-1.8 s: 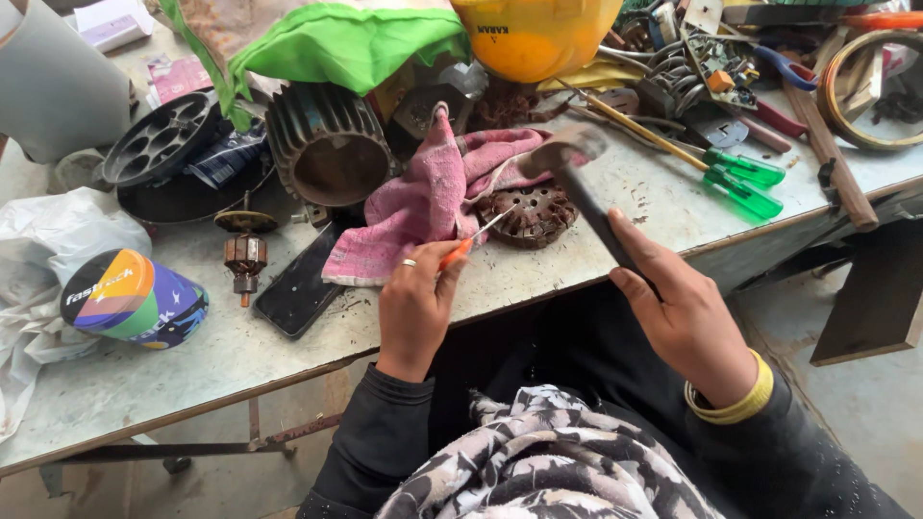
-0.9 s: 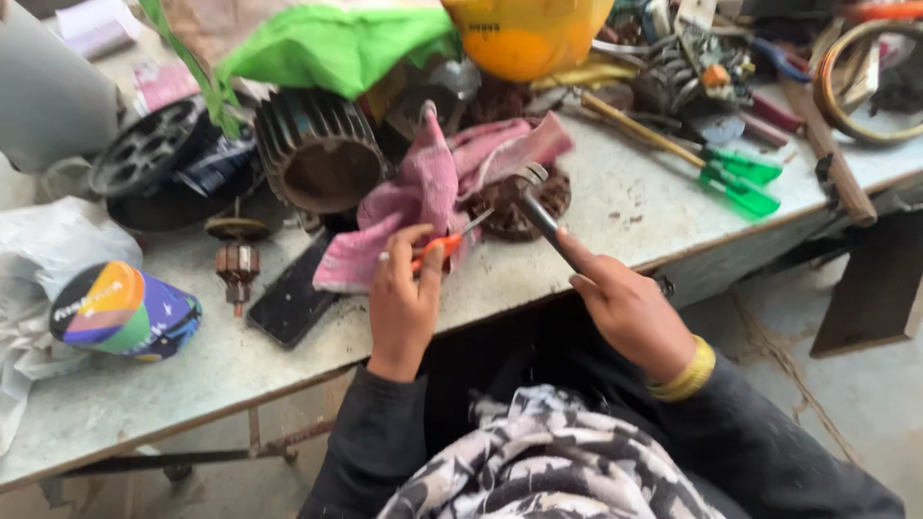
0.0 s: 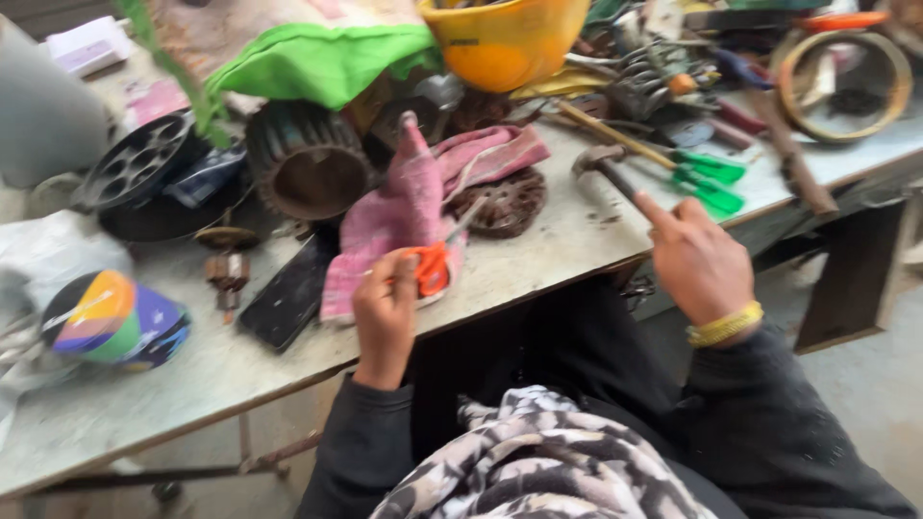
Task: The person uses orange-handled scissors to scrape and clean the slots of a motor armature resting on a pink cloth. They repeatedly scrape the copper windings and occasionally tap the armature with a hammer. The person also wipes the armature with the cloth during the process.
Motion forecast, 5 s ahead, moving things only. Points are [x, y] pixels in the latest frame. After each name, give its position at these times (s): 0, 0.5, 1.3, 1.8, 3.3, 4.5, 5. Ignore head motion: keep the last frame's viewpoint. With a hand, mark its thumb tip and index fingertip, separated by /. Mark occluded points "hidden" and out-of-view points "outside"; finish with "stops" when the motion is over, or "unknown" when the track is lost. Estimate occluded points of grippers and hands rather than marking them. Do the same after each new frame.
orange-handled scissors: [443, 249] [526, 258] [632, 287] [594, 319] [603, 322] [587, 328] [585, 324]
claw hammer with metal handle: [640, 200] [660, 210] stops
pink cloth: [411, 213] [411, 213] [411, 213] [438, 200] [463, 255] [471, 258] [471, 259]
round slotted motor armature with copper windings: [500, 200] [500, 200] [500, 200] [500, 200] [525, 232] stops
left hand: [408, 260]/[412, 256] [510, 298]/[503, 279] [520, 205]/[526, 163] [474, 165]/[465, 149] [483, 190]/[471, 186] [493, 211]/[469, 196] [493, 246]/[470, 193]
right hand: [651, 232]/[636, 193] [536, 307]/[533, 259] [620, 315]/[599, 284] [593, 348]/[580, 321] [603, 341]/[595, 312] [580, 354]/[575, 326] [576, 351]/[573, 325]

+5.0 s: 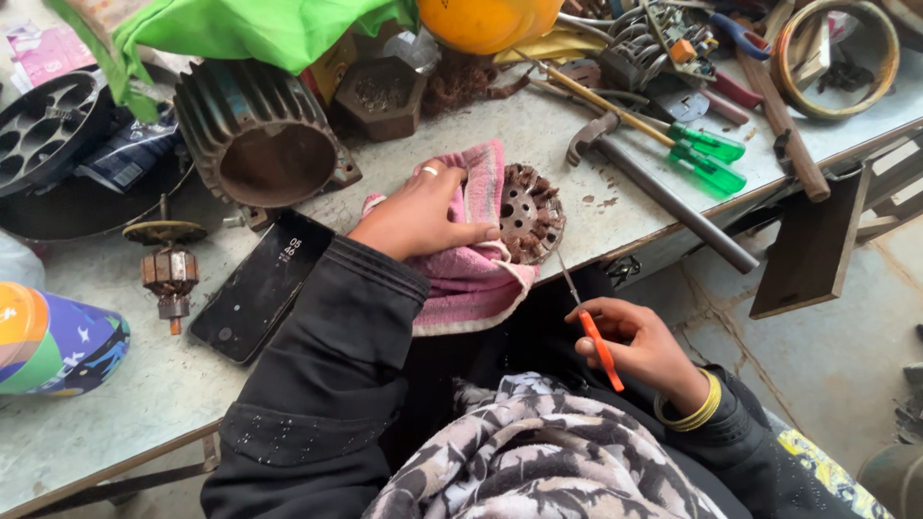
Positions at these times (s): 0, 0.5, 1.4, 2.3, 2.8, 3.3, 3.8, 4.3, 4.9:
orange-handled scissors: [588, 320] [582, 318] [579, 318] [577, 321] [590, 309] [587, 299] [584, 295] [571, 291] [587, 283]
left hand: [490, 238]/[459, 176] [491, 228]/[478, 164] [495, 230]/[474, 165] [498, 229]/[474, 164] [496, 231]/[474, 166] [498, 230]/[476, 164] [502, 182]/[478, 165] [492, 183]/[467, 175] [497, 169]/[473, 159]
right hand: [581, 349]/[574, 320] [577, 343]/[567, 325] [573, 344]/[567, 327] [571, 348]/[565, 328] [588, 345]/[591, 282] [596, 329]/[572, 268] [598, 325]/[571, 265] [570, 319]/[557, 261] [598, 309]/[568, 256]

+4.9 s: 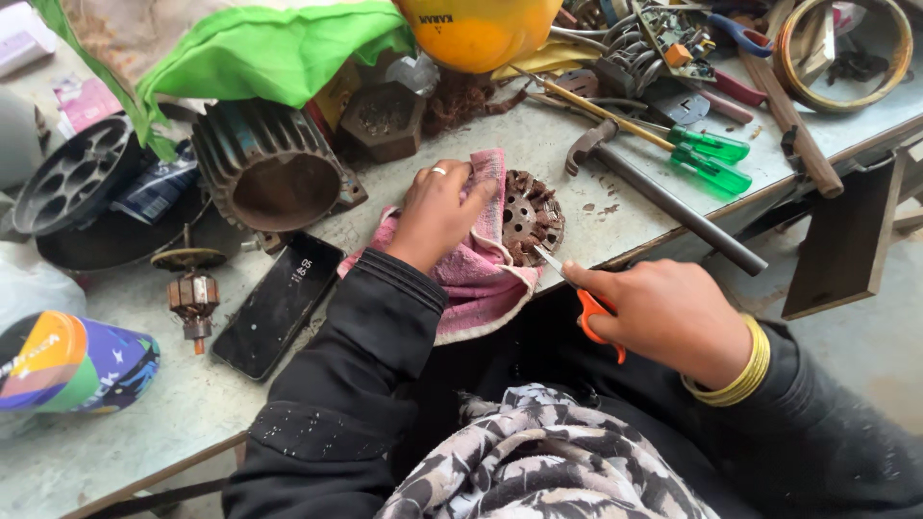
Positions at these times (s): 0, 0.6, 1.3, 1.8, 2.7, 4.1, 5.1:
orange-handled scissors: [581, 293] [561, 286] [571, 291] [568, 290] [569, 278] [556, 295] [555, 306]
left hand: [491, 185]/[469, 176] [501, 172]/[481, 175] [500, 180]/[478, 178] [504, 185]/[482, 181] [504, 183]/[484, 177] [505, 187]/[485, 181] [509, 190]/[488, 183]
right hand: [593, 319]/[562, 267] [565, 316]/[548, 258] [579, 318]/[556, 265] [573, 312]/[552, 257] [576, 303]/[552, 255] [564, 311]/[540, 285] [549, 324]/[549, 320]

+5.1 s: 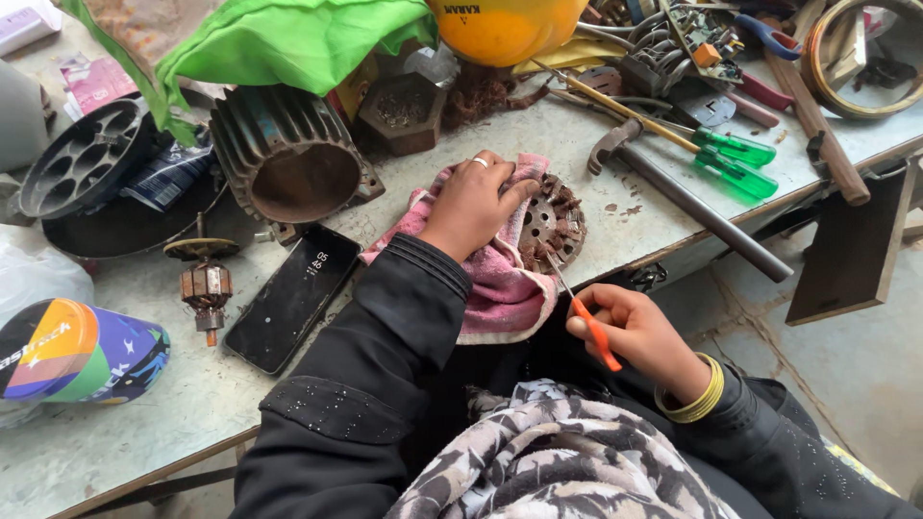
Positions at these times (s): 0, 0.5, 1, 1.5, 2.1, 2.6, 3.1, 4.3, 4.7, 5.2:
orange-handled scissors: [578, 307] [583, 316] [595, 315] [578, 297] [580, 289] [585, 288] [578, 301] [575, 304] [574, 301] [589, 293]
right hand: [573, 326]/[572, 321] [589, 333]/[574, 343] [596, 339]/[581, 336] [578, 314]/[570, 321] [579, 303]/[569, 315] [591, 300]/[581, 319] [572, 322]/[567, 321] [564, 323]/[560, 319] [569, 321]/[561, 321] [609, 292]/[581, 319]

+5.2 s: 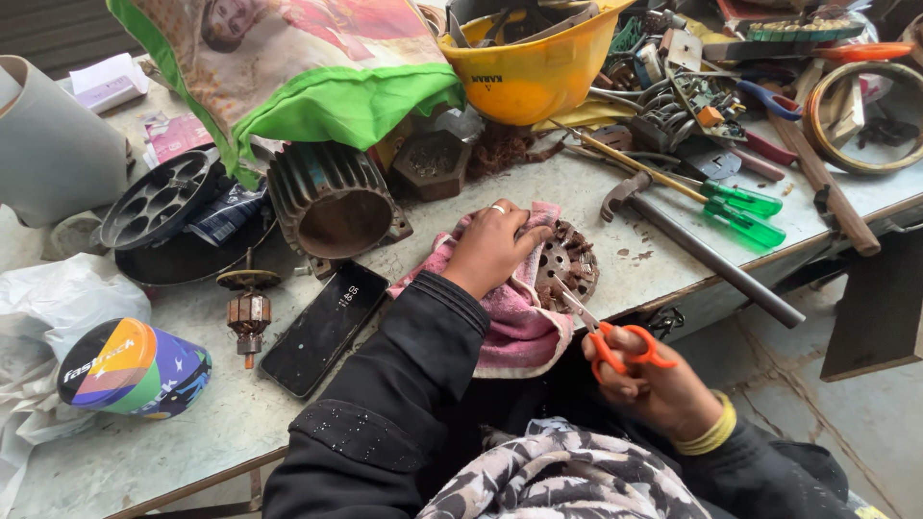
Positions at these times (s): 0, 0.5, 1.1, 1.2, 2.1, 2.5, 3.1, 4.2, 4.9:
orange-handled scissors: [600, 330] [590, 343] [616, 363] [621, 359] [590, 272] [597, 279] [587, 270] [595, 281] [615, 343]
pink cloth: [502, 303] [506, 305] [508, 306] [507, 306] [478, 277] [478, 277] [478, 277] [478, 277] [499, 303]
left hand: [548, 234]/[523, 230] [550, 235]/[525, 232] [549, 234]/[528, 227] [549, 235]/[527, 226] [603, 266]/[600, 258] [608, 274]/[609, 265] [599, 263]/[598, 258] [588, 253]/[595, 265] [553, 226]/[537, 200]
right hand: [619, 329]/[592, 355] [585, 363]/[576, 364] [613, 398]/[603, 367] [618, 392]/[608, 362] [593, 308]/[603, 262] [603, 316]/[607, 267] [614, 318]/[611, 260] [593, 329]/[591, 266] [622, 383]/[612, 342]

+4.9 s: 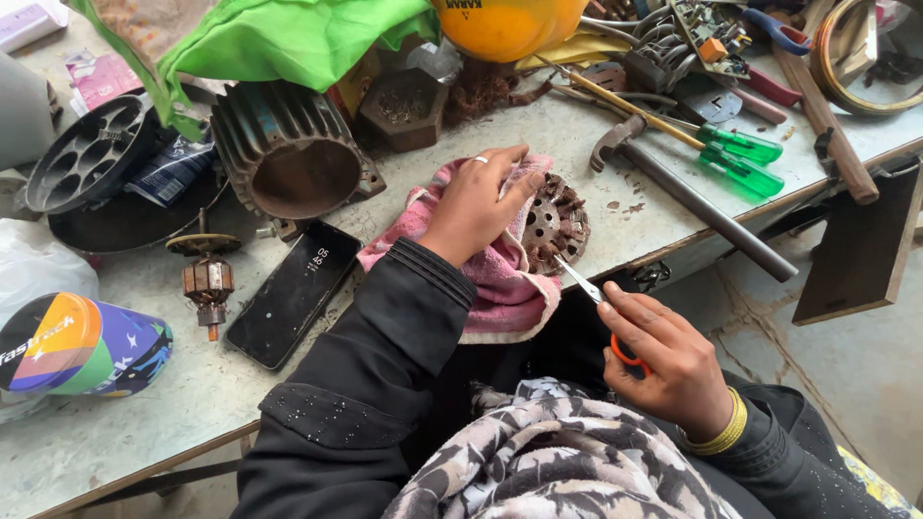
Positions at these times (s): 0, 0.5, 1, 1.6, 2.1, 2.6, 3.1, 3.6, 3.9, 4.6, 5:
orange-handled scissors: [606, 306] [595, 306] [582, 297] [587, 296] [583, 289] [597, 270] [585, 295] [583, 286] [583, 287] [581, 296] [633, 322]
left hand: [539, 178]/[523, 148] [532, 182]/[524, 161] [532, 177]/[521, 163] [528, 178]/[517, 163] [521, 174]/[509, 156] [518, 170]/[504, 152] [523, 174]/[511, 156] [524, 175]/[511, 156] [525, 177]/[512, 158] [532, 178]/[521, 161] [534, 180]/[522, 162]
right hand: [612, 347]/[603, 305] [592, 347]/[586, 303] [576, 327]/[570, 286] [578, 325]/[569, 284] [568, 296]/[570, 262] [611, 261]/[583, 252] [569, 296]/[560, 262] [580, 323]/[581, 274] [627, 305]/[599, 286] [580, 326]/[584, 311] [632, 346]/[620, 349]

